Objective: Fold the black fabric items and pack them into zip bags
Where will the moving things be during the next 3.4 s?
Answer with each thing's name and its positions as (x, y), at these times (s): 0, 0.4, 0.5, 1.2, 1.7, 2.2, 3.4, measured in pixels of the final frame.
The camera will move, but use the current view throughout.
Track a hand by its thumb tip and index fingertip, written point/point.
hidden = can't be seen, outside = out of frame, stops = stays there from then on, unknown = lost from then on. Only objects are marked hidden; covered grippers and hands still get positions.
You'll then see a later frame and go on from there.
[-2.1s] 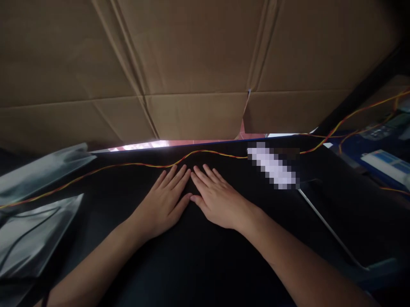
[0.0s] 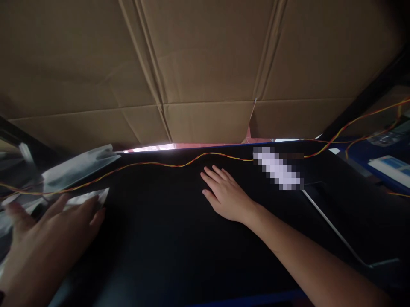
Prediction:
frosted zip bag with barcode label: hidden (123, 223) (165, 245) (167, 226) (170, 221) (170, 213) (193, 212)
right hand: (203, 191)/(200, 174) (204, 191)/(200, 174) (204, 192)/(200, 174) (178, 241)/(182, 247) (189, 225)/(189, 232) (186, 231)/(185, 237) (217, 183)/(213, 184)

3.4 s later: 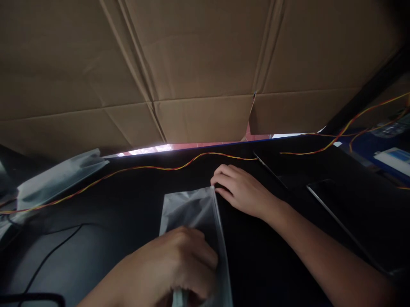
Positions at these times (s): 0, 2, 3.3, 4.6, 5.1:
frosted zip bag with barcode label: (192, 239) (60, 252) stops
black fabric item: hidden (209, 217) (187, 214) (195, 221) (193, 232)
left hand: outside (166, 256)/(147, 270) (178, 203)/(168, 213) (174, 214)/(172, 216) outside/(170, 285)
right hand: (218, 187)/(213, 189) (229, 189)/(220, 163) (222, 213)/(213, 201) (231, 288)/(215, 273) (213, 251)/(198, 242)

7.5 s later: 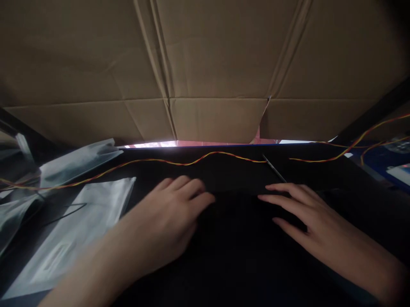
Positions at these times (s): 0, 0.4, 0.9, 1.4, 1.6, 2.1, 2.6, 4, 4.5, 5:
frosted zip bag with barcode label: (76, 232) (76, 232) (76, 232) (76, 232) (76, 232) (76, 232) (76, 232) hidden hidden (170, 232)
black fabric item: (231, 226) (250, 227) (247, 225) (234, 223) (212, 225) (215, 227) (214, 231) (209, 232) (210, 232) (220, 241)
right hand: (275, 216)/(259, 199) (311, 216)/(307, 202) (299, 218)/(304, 216) unknown

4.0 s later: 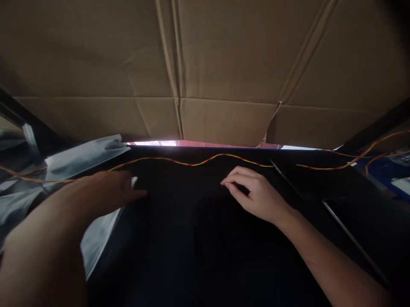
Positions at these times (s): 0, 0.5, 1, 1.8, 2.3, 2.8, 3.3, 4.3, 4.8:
frosted zip bag with barcode label: hidden hidden (181, 229) (193, 244) (188, 226) (162, 219) (166, 223) (175, 232) (174, 248)
black fabric item: (221, 232) (221, 232) (237, 242) (237, 242) (237, 242) (231, 229) (257, 203) (212, 232) (195, 245)
right hand: (229, 180)/(222, 185) (229, 186)/(222, 189) (219, 205)/(209, 200) (229, 202)/(225, 218) (224, 204)/(219, 207) (225, 217)/(228, 200) (247, 192)/(242, 178) (208, 251)/(204, 225) (211, 261)/(199, 237)

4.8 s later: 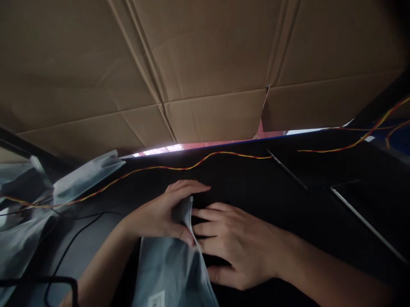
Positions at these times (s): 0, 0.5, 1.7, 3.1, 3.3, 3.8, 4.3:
frosted zip bag with barcode label: (172, 260) (171, 263) (179, 262) (172, 262) (172, 261) (181, 252) (190, 240)
black fabric item: (183, 260) (179, 264) (178, 262) (168, 268) (169, 265) (176, 257) (185, 247)
left hand: (196, 244)/(208, 189) (192, 233)/(200, 188) (196, 228)/(201, 178) (199, 249)/(211, 192) (201, 251)/(210, 190) (199, 194)/(205, 178) (193, 190)/(194, 165)
right hand: (203, 274)/(191, 248) (201, 276)/(191, 248) (203, 270)/(201, 270) (198, 271)/(197, 253) (197, 262)/(198, 249) (202, 242)/(202, 198) (208, 259)/(207, 232)

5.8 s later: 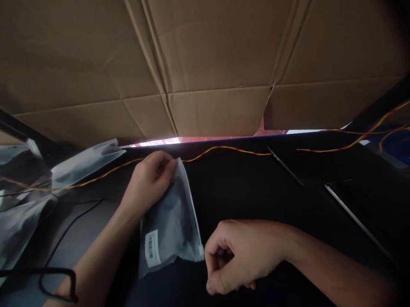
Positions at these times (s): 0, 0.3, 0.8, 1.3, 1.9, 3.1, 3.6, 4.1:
frosted zip bag with barcode label: (170, 222) (171, 211) (130, 223) (85, 235) (85, 235) (85, 235) (137, 233) (172, 231)
black fabric item: (168, 224) (171, 213) hidden hidden hidden hidden hidden hidden
left hand: (177, 160)/(175, 165) (197, 232)/(190, 193) unknown
right hand: (210, 301)/(220, 288) (209, 227)/(216, 226) (213, 207)/(217, 211) (222, 189)/(226, 197) (233, 167)/(221, 154) (221, 197)/(216, 173) stops

